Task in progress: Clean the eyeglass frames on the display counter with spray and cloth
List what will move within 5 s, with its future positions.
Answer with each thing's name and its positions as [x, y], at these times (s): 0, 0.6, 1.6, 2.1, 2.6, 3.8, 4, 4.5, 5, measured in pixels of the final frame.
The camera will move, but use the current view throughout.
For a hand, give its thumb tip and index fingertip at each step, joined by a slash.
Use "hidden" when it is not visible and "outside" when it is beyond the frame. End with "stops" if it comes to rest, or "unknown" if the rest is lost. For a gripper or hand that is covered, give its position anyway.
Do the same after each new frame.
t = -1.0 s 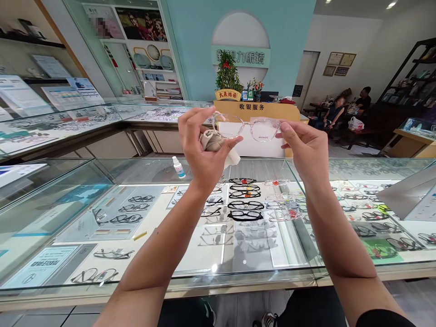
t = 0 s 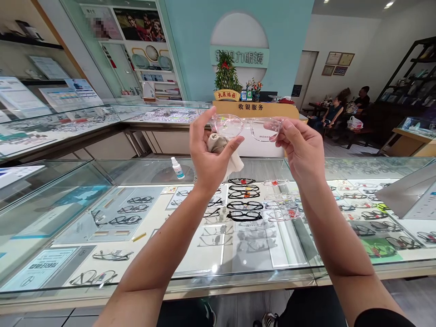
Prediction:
translucent pink eyeglasses: [246, 128] [243, 127] [251, 143] [246, 133] [254, 141] [274, 190] [274, 193] hidden hidden
clear eyeglasses with red tag: hidden hidden hidden hidden hidden hidden hidden [276, 181] [275, 169]
beige cleaning cloth: [222, 147] [221, 148] [231, 147] [235, 164] [233, 167] hidden hidden [249, 170] [245, 169]
left hand: [244, 140]/[216, 110] [243, 134]/[215, 109] [257, 152]/[243, 124] [261, 145]/[253, 151] [255, 143]/[250, 148] [276, 187]/[275, 183] [276, 188]/[275, 184] [273, 180]/[275, 175] [275, 171]/[273, 169]
right hand: [282, 118]/[271, 123] [276, 124]/[269, 121] [258, 145]/[256, 150] [251, 143]/[248, 145] [270, 137]/[291, 157] [307, 162]/[320, 174] stops

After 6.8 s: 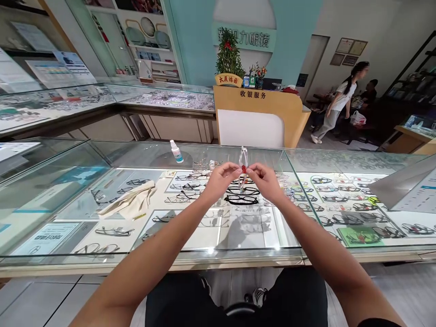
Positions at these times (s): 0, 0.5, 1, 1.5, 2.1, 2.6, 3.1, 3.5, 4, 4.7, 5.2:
clear eyeglasses with red tag: [243, 166] [241, 165] [244, 168] [241, 165] [236, 165] [244, 169] [256, 160] [257, 157] [256, 160] [238, 170] [248, 163]
small white spray bottle: [176, 152] [176, 152] [176, 152] [176, 152] [176, 152] [176, 152] [176, 152] [174, 149] [215, 159] [229, 173] [231, 175]
left hand: [245, 170]/[241, 170] [239, 168]/[236, 170] [244, 173]/[241, 175] [243, 172]/[239, 173] [239, 168]/[234, 170] [242, 171]/[243, 170] [175, 143]/[169, 142] [183, 154]/[179, 151] [207, 130]/[217, 163] [231, 159]/[230, 178] [240, 170]/[228, 183]
right hand: [246, 168]/[248, 175] [258, 161]/[257, 165] [245, 171]/[257, 154] [256, 173]/[258, 152] [245, 178]/[243, 167] [239, 178]/[238, 172] [251, 168]/[246, 161] [253, 165]/[249, 160] [252, 168]/[248, 165] [239, 181]/[233, 185] [249, 168]/[240, 169]

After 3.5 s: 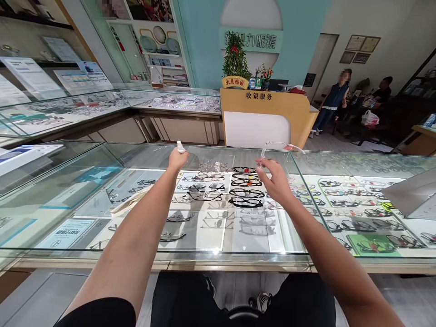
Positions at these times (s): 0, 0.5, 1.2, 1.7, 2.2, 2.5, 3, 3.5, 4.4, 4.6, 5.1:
clear eyeglasses with red tag: [262, 160] [261, 162] [243, 173] [253, 166] [255, 166] [255, 166] [256, 167] [257, 168] [256, 169] [256, 168] [261, 163]
beige cleaning cloth: [129, 203] [129, 203] [129, 203] [129, 203] [129, 203] [129, 203] [129, 203] [129, 203] [133, 182] [134, 177] [219, 172]
small white spray bottle: [181, 151] [220, 165] [233, 176] [235, 178] [187, 163] [169, 158] [175, 161] stops
left hand: [190, 156]/[186, 152] [212, 133]/[222, 165] [235, 161]/[235, 181] [245, 172]/[233, 186] unknown
right hand: [257, 168]/[253, 162] [256, 170]/[252, 167] [243, 184]/[237, 188] [253, 171]/[245, 172] [256, 169]/[247, 171] [255, 170]/[246, 172] [255, 171]/[247, 172] [257, 171]/[249, 172] [256, 172]/[248, 172] [257, 172]/[248, 172] [261, 168]/[252, 168]

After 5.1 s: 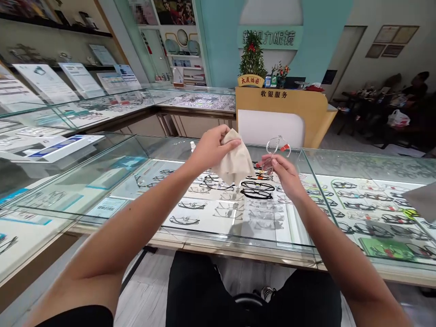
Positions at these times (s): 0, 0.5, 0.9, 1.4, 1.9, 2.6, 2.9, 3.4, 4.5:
clear eyeglasses with red tag: [272, 154] [282, 144] [262, 131] [260, 129] [265, 127] [269, 130] [269, 131] [272, 134] [275, 131]
beige cleaning cloth: [234, 157] [264, 147] [250, 138] [251, 126] [257, 127] [267, 119] stops
left hand: [239, 142]/[232, 143] [272, 133]/[268, 135] [251, 116]/[246, 120] [257, 113]/[251, 122] [268, 121]/[253, 119] [276, 123]/[264, 130] [275, 120]/[266, 131] [273, 114]/[268, 134] [259, 102]/[262, 119]
right hand: [271, 158]/[263, 159] [280, 147]/[270, 150] [257, 133]/[251, 139] [256, 131]/[253, 142] [267, 128]/[259, 140] [269, 130]/[263, 143] [270, 130]/[265, 144] [269, 136]/[266, 152] [277, 124]/[268, 140]

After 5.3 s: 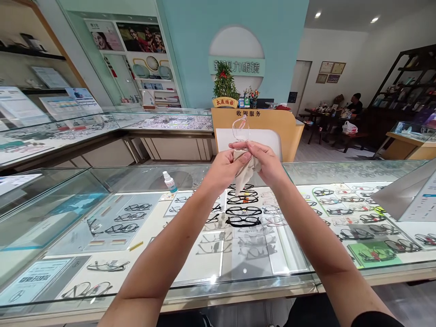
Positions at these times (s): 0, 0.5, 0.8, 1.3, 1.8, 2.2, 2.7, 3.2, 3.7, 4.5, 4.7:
clear eyeglasses with red tag: [241, 139] [247, 134] [244, 136] [253, 133] [247, 136] [265, 130] [255, 137] [249, 153] [249, 155] [240, 129] [243, 128]
beige cleaning cloth: [245, 166] [246, 158] [244, 162] [250, 158] [242, 162] [245, 159] [214, 154] [221, 155] [220, 159] [213, 158] [215, 156]
left hand: [257, 153]/[245, 168] [262, 156]/[253, 152] [247, 148]/[247, 156] [260, 156]/[257, 151] [247, 148]/[245, 158] [241, 140]/[241, 158] [235, 138]/[219, 154] [248, 158]/[237, 129] [250, 165]/[237, 138] [232, 142]/[211, 119] [230, 140]/[213, 122]
right hand: [246, 142]/[234, 147] [249, 135]/[236, 142] [245, 141]/[230, 148] [254, 135]/[243, 142] [246, 139]/[231, 146] [266, 130]/[251, 135] [258, 133]/[249, 147] [251, 148]/[248, 167] [257, 142]/[254, 162] [255, 140]/[261, 123] [256, 139]/[264, 120]

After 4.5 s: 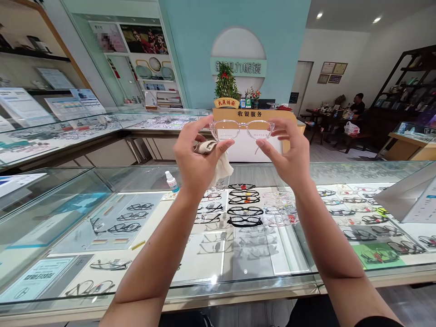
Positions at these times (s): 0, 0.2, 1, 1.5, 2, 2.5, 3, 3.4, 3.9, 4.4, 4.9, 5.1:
right hand: [257, 140]/[263, 123] [259, 139]/[266, 120] [255, 141]/[257, 132] [258, 141]/[260, 131] [262, 141]/[260, 127] [261, 141]/[261, 127] [260, 141]/[261, 129] [260, 140]/[261, 128] [262, 140]/[260, 127] [260, 142]/[261, 128] [261, 138]/[265, 115] [259, 140]/[262, 115]

